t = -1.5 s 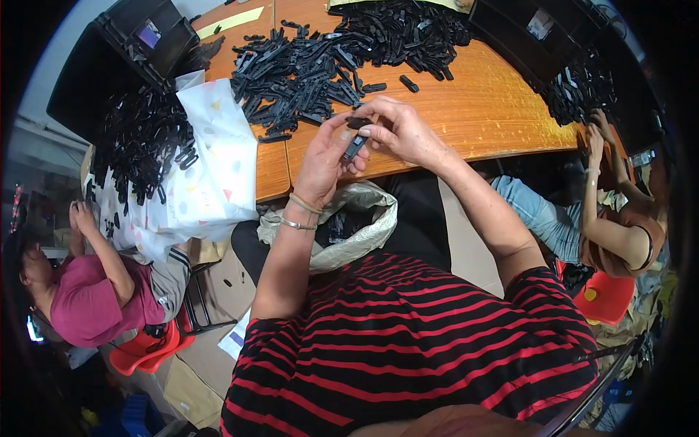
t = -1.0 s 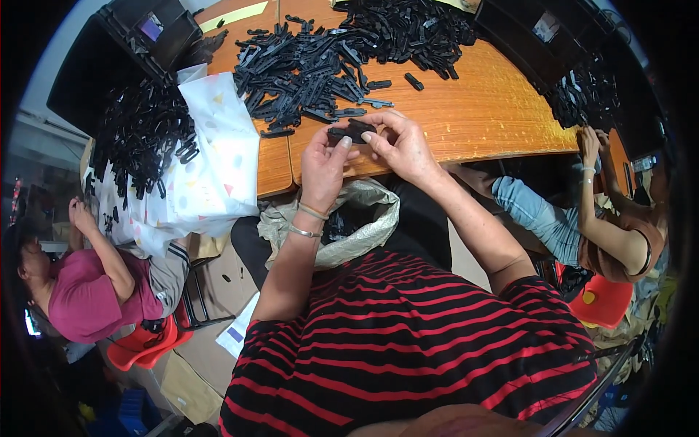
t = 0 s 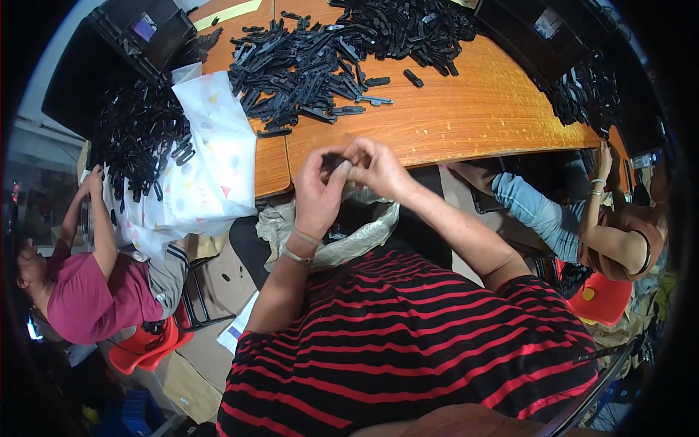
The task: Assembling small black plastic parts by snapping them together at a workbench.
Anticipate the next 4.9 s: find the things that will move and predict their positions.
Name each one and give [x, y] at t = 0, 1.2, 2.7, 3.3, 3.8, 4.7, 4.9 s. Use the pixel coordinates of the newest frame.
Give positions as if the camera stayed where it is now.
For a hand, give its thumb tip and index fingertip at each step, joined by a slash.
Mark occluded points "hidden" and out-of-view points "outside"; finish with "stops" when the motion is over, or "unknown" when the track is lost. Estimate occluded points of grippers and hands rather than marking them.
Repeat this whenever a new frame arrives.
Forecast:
long black plastic part: [317, 114] [329, 129] [338, 128] [322, 162] hidden hidden hidden
short black plastic clip: [413, 78] [406, 99] [344, 127] [329, 159] hidden hidden hidden
long black plastic part: [348, 110] [348, 110] [348, 110] [348, 110] [365, 109] [354, 125] [353, 122]
short black plastic clip: [378, 81] [378, 81] [378, 81] [378, 81] [378, 81] [401, 97] [379, 108]
left hand: [345, 164]/[341, 150] [331, 123]/[311, 118] [348, 135]/[341, 116] [333, 159]/[333, 154] [356, 122]/[355, 107] [363, 130]/[352, 121] [365, 127]/[352, 114]
right hand: [340, 173]/[345, 162] [405, 105]/[410, 96] [355, 134]/[350, 119] [335, 176]/[346, 163] [380, 82]/[380, 76] [407, 102]/[402, 94] [382, 116]/[384, 105]

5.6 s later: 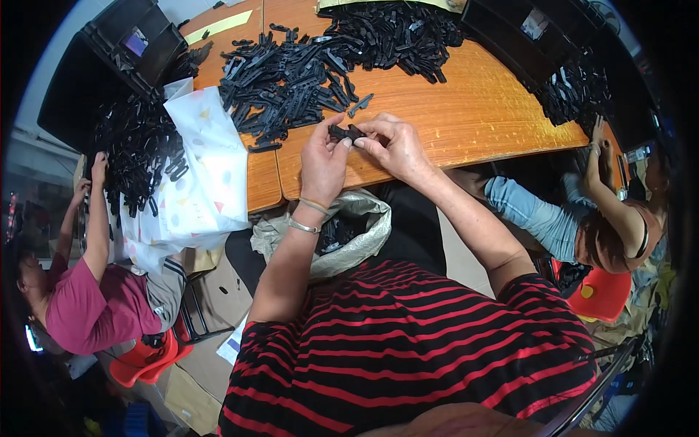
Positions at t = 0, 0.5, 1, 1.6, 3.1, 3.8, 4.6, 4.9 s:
long black plastic part: [342, 134] [340, 144] [328, 164] hidden hidden hidden hidden hidden
short black plastic clip: [356, 132] [345, 142] [331, 162] hidden hidden hidden hidden hidden
long black plastic part: [360, 105] [360, 105] [360, 105] [366, 99] [350, 135] [346, 130] [346, 143] [331, 164]
short black plastic clip: hidden hidden hidden hidden [363, 129] [360, 128] [351, 140] [333, 162]
left hand: [348, 141]/[343, 117] [355, 149]/[339, 120] [335, 162]/[336, 152] [364, 110]/[361, 98] [355, 137]/[350, 119] [353, 136]/[350, 122] [357, 147]/[351, 131] [341, 167]/[342, 159]
right hand: [361, 142]/[359, 128] [360, 151]/[355, 134] [342, 181]/[344, 160] [367, 64]/[361, 54] [363, 136]/[358, 115] [365, 137]/[366, 125] [353, 148]/[361, 130] [339, 180]/[350, 165]

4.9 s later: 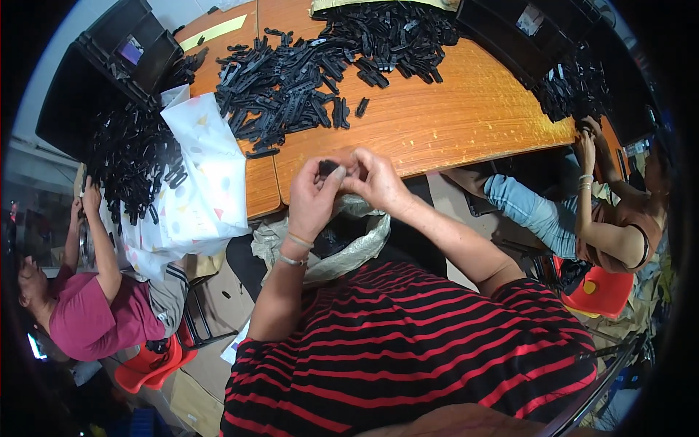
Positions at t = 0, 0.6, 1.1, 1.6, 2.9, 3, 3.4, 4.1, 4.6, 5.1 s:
long black plastic part: [336, 111] [338, 106] [358, 107] [348, 126] hidden hidden hidden hidden hidden hidden
short black plastic clip: [362, 107] [360, 101] [388, 110] [360, 126] hidden hidden hidden hidden hidden hidden
long black plastic part: hidden hidden hidden [339, 105] [339, 105] [339, 105] [345, 107] [332, 140] [329, 143] [318, 142]
short black plastic clip: hidden hidden hidden hidden [366, 79] [366, 79] [359, 90] [344, 115] [340, 127] [326, 139]
left hand: [338, 171]/[339, 164] [342, 120]/[333, 117] [352, 120]/[345, 117] [357, 134]/[348, 118] [339, 197]/[331, 191] [338, 165]/[330, 157] [338, 118]/[331, 113] [337, 142]/[331, 136] [331, 144]/[317, 129] [337, 146]/[316, 122]
right hand: [337, 184]/[347, 168] [360, 110]/[359, 108] [386, 115]/[387, 108] [361, 134]/[363, 123] [363, 148]/[366, 142] [374, 105]/[378, 101] [356, 88]/[362, 84] [352, 124]/[350, 113] [345, 136]/[344, 123] [343, 150]/[340, 134]

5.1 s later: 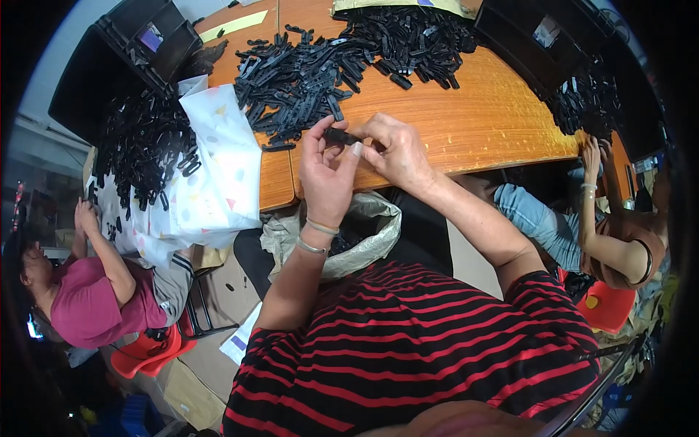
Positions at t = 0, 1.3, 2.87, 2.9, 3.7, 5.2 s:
long black plastic part: [278, 146] [294, 153] [333, 155] [333, 154] [325, 155] hidden
short black plastic clip: hidden hidden [365, 127] [365, 127] [334, 151] hidden
left hand: [356, 144]/[336, 119] [289, 152]/[285, 149] [331, 153]/[329, 143] [331, 153]/[329, 143] [339, 158]/[327, 139] [289, 124]/[277, 133]
right hand: [360, 148]/[359, 132] [393, 106]/[395, 99] [367, 134]/[371, 121] [367, 134]/[370, 122] [345, 158]/[343, 145] [368, 112]/[365, 104]

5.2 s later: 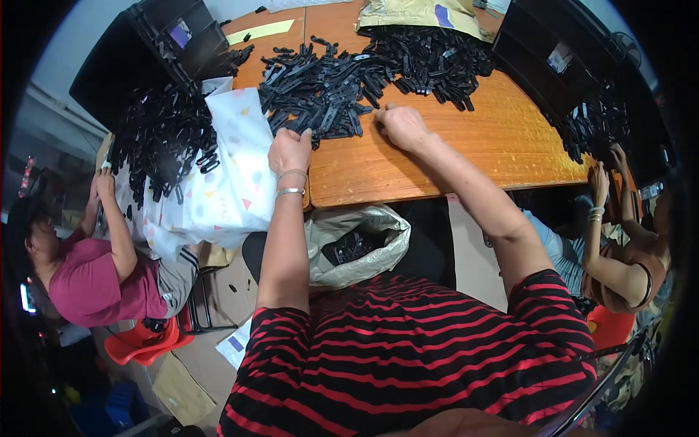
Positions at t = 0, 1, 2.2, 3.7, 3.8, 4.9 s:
short black plastic clip: [383, 115] [345, 137] [353, 145] hidden hidden hidden
long black plastic part: [312, 140] [332, 140] [345, 149] hidden hidden hidden
long black plastic part: hidden hidden hidden [325, 153] [332, 156] [365, 163]
left hand: [307, 132]/[295, 139] [345, 147]/[334, 127] [358, 155]/[346, 138] [324, 160]/[320, 153] [328, 162]/[323, 154] [364, 164]/[358, 156]
right hand: [384, 126]/[381, 118] [349, 145]/[352, 131] [360, 151]/[361, 132] [401, 85]/[401, 79] [395, 97]/[395, 87] [374, 161]/[373, 149]

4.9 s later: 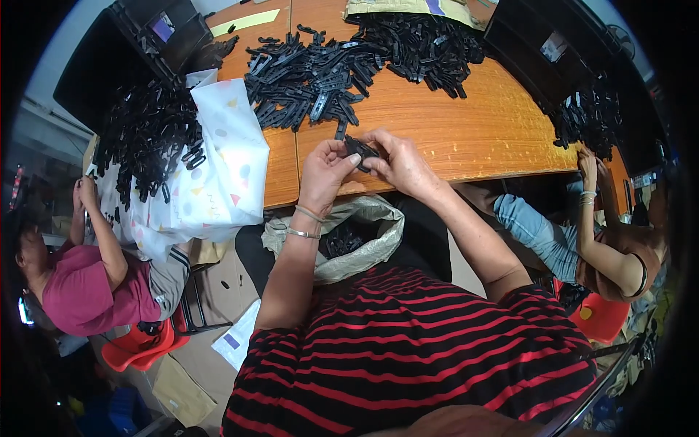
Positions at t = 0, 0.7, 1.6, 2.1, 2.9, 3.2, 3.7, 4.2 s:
long black plastic part: [357, 154] [346, 145] [348, 185] hidden hidden hidden hidden hidden
short black plastic clip: [365, 149] [361, 145] [353, 187] hidden hidden hidden hidden hidden
long black plastic part: [341, 128] [341, 128] [341, 128] [344, 125] [343, 142] [348, 144] [357, 164] [345, 149]
short black plastic clip: hidden hidden hidden hidden [393, 113] [390, 116] [361, 140] [359, 139]
left hand: [357, 155]/[350, 147] [353, 151]/[347, 137] [337, 169]/[334, 156] [338, 139]/[336, 127] [346, 149]/[342, 140] [339, 141]/[342, 139] [358, 158]/[361, 150] [352, 155]/[353, 145]
right hand: [367, 152]/[365, 140] [366, 157]/[364, 142] [350, 202]/[361, 188] [429, 93]/[436, 84] [404, 114]/[400, 107] [396, 119]/[394, 110] [366, 147]/[364, 129] [366, 144]/[366, 128]

